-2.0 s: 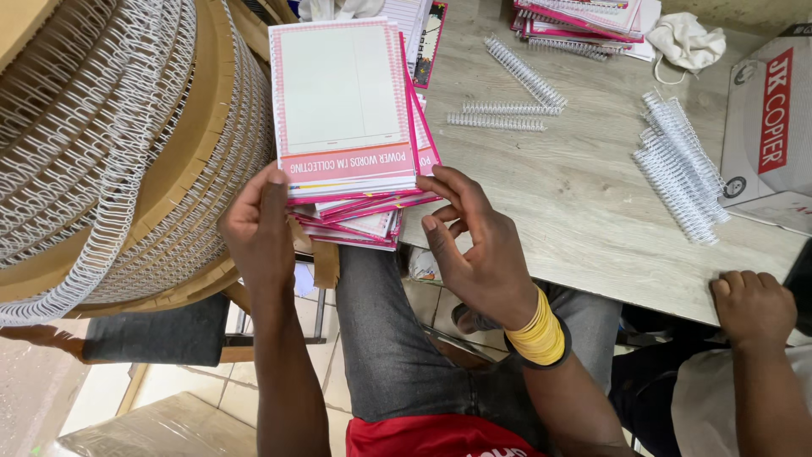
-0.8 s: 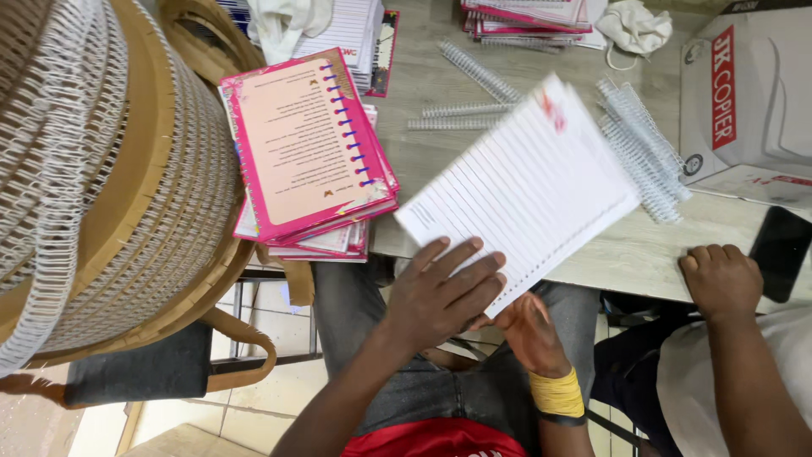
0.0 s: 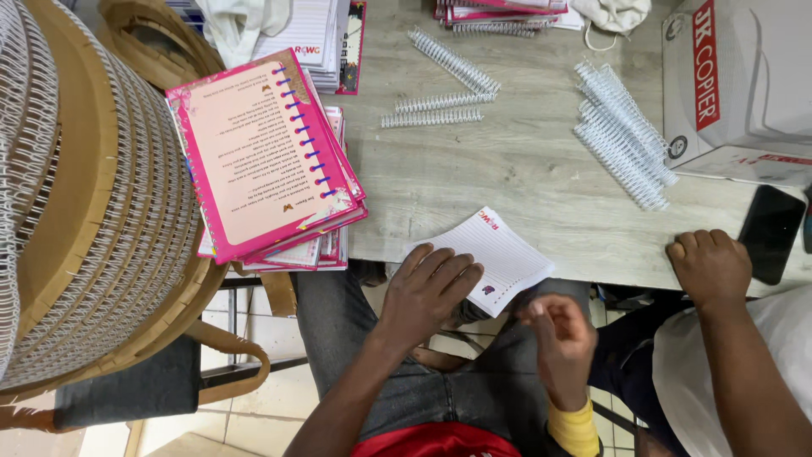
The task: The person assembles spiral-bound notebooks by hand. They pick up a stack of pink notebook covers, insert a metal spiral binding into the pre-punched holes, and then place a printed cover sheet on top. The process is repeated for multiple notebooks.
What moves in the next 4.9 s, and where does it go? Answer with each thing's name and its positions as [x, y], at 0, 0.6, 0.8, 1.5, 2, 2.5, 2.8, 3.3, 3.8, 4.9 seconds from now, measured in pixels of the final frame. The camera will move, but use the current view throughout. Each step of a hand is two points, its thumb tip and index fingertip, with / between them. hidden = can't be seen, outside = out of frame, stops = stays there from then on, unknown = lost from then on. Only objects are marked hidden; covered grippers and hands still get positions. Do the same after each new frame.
stack of punched pages with pink border: [485, 258] [508, 267] [475, 293] [492, 232] [491, 222] [483, 234] [486, 228] [486, 224] [487, 225] [471, 221]
left hand: [461, 270]/[477, 269] [411, 262]/[385, 229] [377, 278]/[431, 276] [444, 237]/[429, 199] [435, 218]/[436, 208] [442, 224]/[432, 203] [447, 221]/[444, 206] [443, 215]/[445, 205] [451, 219]/[439, 199] [420, 252]/[426, 256]
right hand: [535, 305]/[533, 308] [574, 279]/[568, 270] [522, 296]/[514, 283] [539, 245]/[542, 223] [541, 234]/[545, 220] [528, 241]/[554, 207] [523, 236]/[525, 214] [531, 230]/[531, 218] [520, 230]/[536, 201] [512, 212]/[509, 221]

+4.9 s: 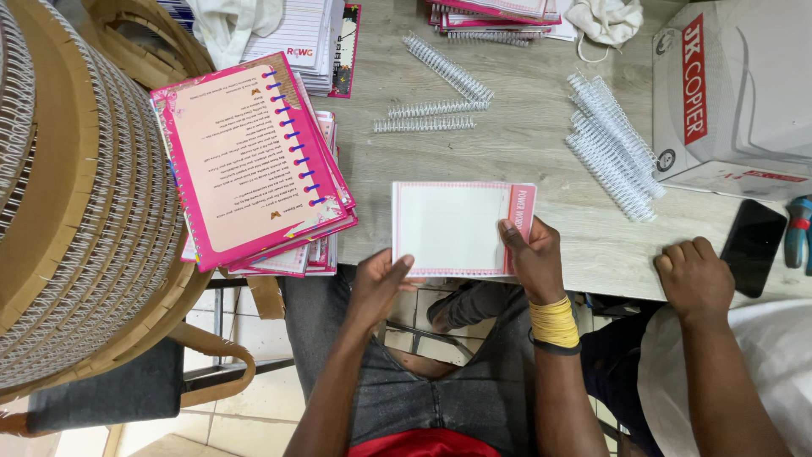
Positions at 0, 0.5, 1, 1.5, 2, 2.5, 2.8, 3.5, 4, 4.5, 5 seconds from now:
stack of punched pages with pink border: [462, 230] [445, 255] [454, 249] [457, 254] [455, 253] stops
white wire spiral binding: [424, 126] [425, 125] [476, 275] [452, 304] [450, 305] [453, 304] [464, 300] [471, 294] stops
left hand: [411, 259]/[416, 263] [413, 286]/[421, 286] [417, 282]/[424, 279] [419, 283]/[423, 281] [415, 283]/[424, 277] [415, 283]/[424, 278] [423, 302]/[426, 279] [431, 302]/[429, 281] [435, 293]/[436, 301] [426, 291]/[429, 290] [425, 291]/[425, 297]
right hand: [503, 221]/[499, 231] [446, 145]/[451, 131] [452, 280]/[457, 308] [431, 308]/[430, 316] [431, 311]/[427, 317] [427, 307]/[424, 323] [433, 306]/[445, 336] [444, 291]/[439, 291] [444, 288]/[439, 291] [434, 287]/[429, 301] [436, 283]/[460, 317]

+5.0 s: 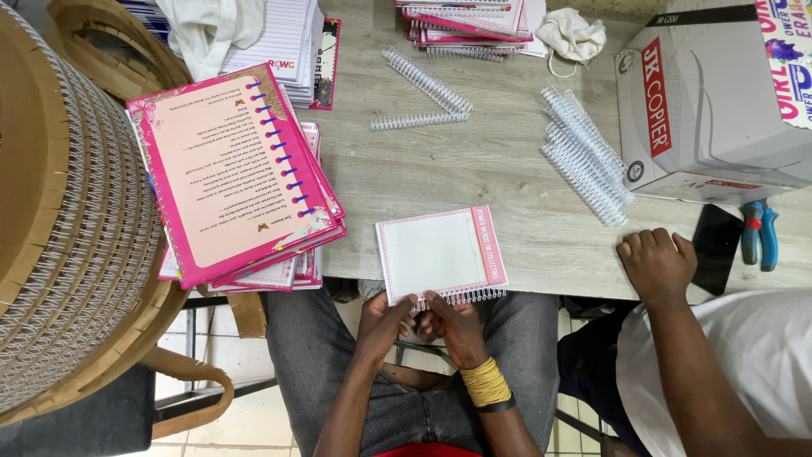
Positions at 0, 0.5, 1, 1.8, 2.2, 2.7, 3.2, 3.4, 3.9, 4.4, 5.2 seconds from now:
white wire spiral binding: [459, 298] [460, 298] [459, 301] [443, 303] [445, 302] [446, 304] [442, 302] stops
right hand: [424, 290]/[448, 323] [425, 289]/[445, 321] [423, 289]/[436, 318] [484, 280]/[481, 292] [493, 288]/[483, 295] [489, 280]/[486, 319] [482, 285]/[473, 312] [482, 285]/[480, 306] [470, 293]/[464, 304] [448, 304]/[457, 323] [483, 280]/[475, 299]

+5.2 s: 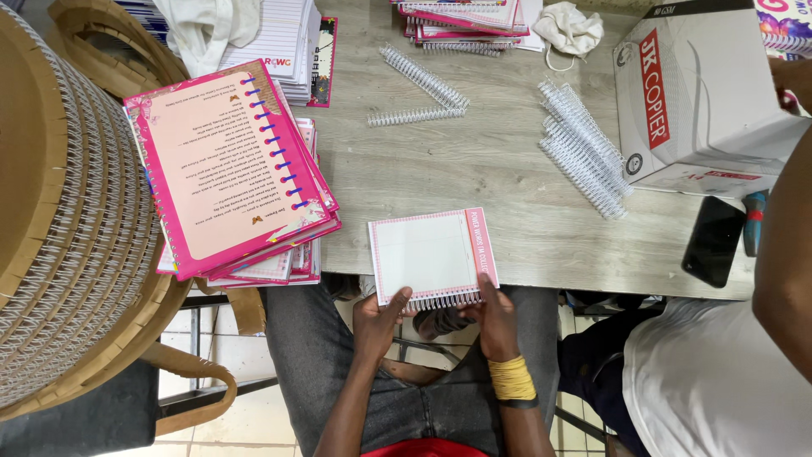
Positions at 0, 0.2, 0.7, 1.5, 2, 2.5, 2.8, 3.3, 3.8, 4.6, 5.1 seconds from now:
stack of punched pages with pink border: [433, 256] [430, 255] [486, 242] [435, 259] [436, 259] [434, 261] [432, 263] [502, 236] [452, 220] [437, 228] [437, 228]
white wire spiral binding: [438, 301] [435, 301] [531, 283] [458, 301] [459, 302] [456, 304] [455, 305] [538, 278] [453, 265] stops
pink cover with letter and quote: [226, 166] [226, 166] [226, 166] [226, 166] [226, 166] [226, 166] [226, 166] [226, 166] [226, 166] [293, 231] [441, 248]
left hand: [411, 290]/[409, 304] [403, 286]/[404, 301] [432, 332]/[430, 296] [415, 304]/[418, 295] [424, 310]/[422, 298] [415, 304]/[419, 296] [416, 301]/[417, 316] [422, 313]/[432, 312] [405, 339]/[396, 346] [351, 310]/[360, 305] [380, 328]/[325, 290]
right hand: [481, 274]/[473, 293] [540, 291]/[530, 322] [511, 280]/[513, 262] [441, 322]/[447, 320] [442, 317]/[441, 318] [440, 323]/[442, 321] [459, 303]/[457, 307] [531, 272]/[542, 264] [455, 271]/[445, 256] [468, 312]/[422, 288] [454, 312]/[456, 280]

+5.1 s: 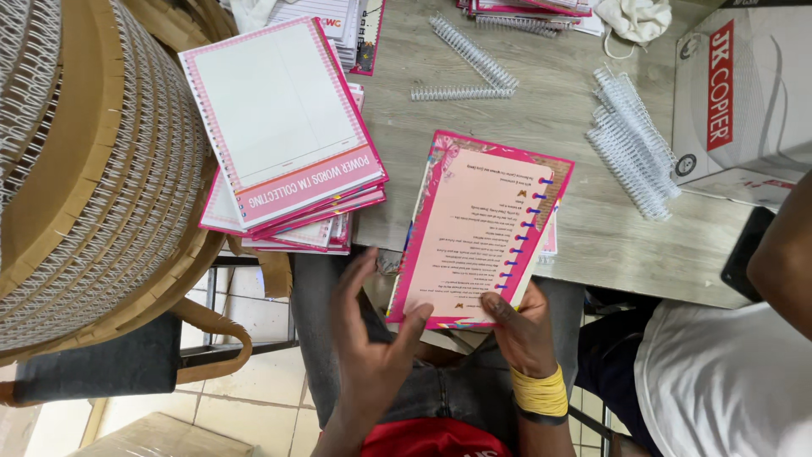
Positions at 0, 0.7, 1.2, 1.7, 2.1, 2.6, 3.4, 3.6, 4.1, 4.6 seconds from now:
stack of punched pages with pink border: [549, 237] [549, 237] [549, 237] [549, 237] [549, 237] [549, 237] [549, 237] [549, 237] [500, 232] [478, 227]
white wire spiral binding: [544, 259] [544, 259] [544, 259] [544, 259] [544, 259] [544, 259] [544, 259] [544, 259] [539, 271] [512, 278]
pink cover with letter and quote: [480, 231] [438, 235] [451, 240] [471, 329] [449, 292] [601, 335] [508, 196] [499, 185] [611, 228] [604, 247]
colorful Girl Power Era cover: hidden [577, 236] [538, 248] [544, 372] [394, 250] [434, 265] [520, 168] [514, 141] hidden hidden
left hand: [422, 305]/[371, 261] [404, 259]/[416, 260] [417, 267]/[429, 263] [435, 304]/[450, 284] [418, 279]/[413, 260] [402, 267]/[411, 243] [476, 188]/[481, 181] [453, 208]/[452, 203] [472, 293]/[452, 306] [467, 276]/[471, 275]
right hand: [488, 297]/[491, 265] [591, 263]/[578, 265] [545, 269]/[531, 277] [651, 201]/[651, 220] [650, 200]/[649, 220] [592, 322]/[576, 307] [517, 208]/[523, 197] [510, 206]/[515, 200] [587, 253]/[606, 230] [589, 285]/[602, 260]

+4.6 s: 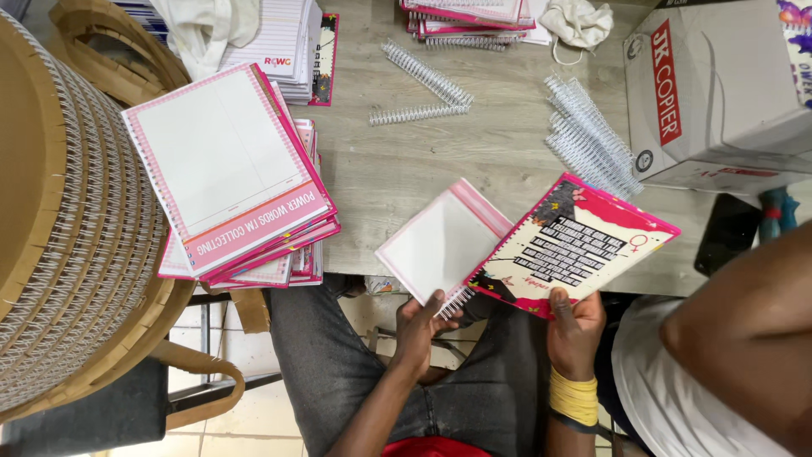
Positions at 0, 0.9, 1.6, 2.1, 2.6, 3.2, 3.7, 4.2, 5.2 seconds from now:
stack of punched pages with pink border: [444, 244] [415, 251] [419, 255] [464, 257] [449, 268] [444, 270] [452, 345] outside outside
white wire spiral binding: [459, 300] [460, 259] [466, 262] [497, 287] [467, 312] [440, 321] [396, 333] outside hidden
pink cover with letter and quote: [574, 249] [531, 266] [515, 268] [450, 222] [440, 225] [443, 224] [468, 132] outside hidden
left hand: [440, 294]/[446, 291] [462, 301]/[458, 312] [458, 304]/[459, 293] [474, 333]/[475, 293] [436, 323]/[433, 304] [416, 311]/[408, 297] [411, 311]/[413, 290] [397, 309]/[404, 304] [151, 259]/[172, 236]
right hand: [558, 290]/[570, 263] [540, 292]/[540, 291] [529, 288]/[525, 280] [525, 326]/[506, 293] [470, 315]/[467, 321] [493, 309]/[486, 314] [486, 344]/[486, 337] outside/[494, 10] [344, 259]/[349, 194]

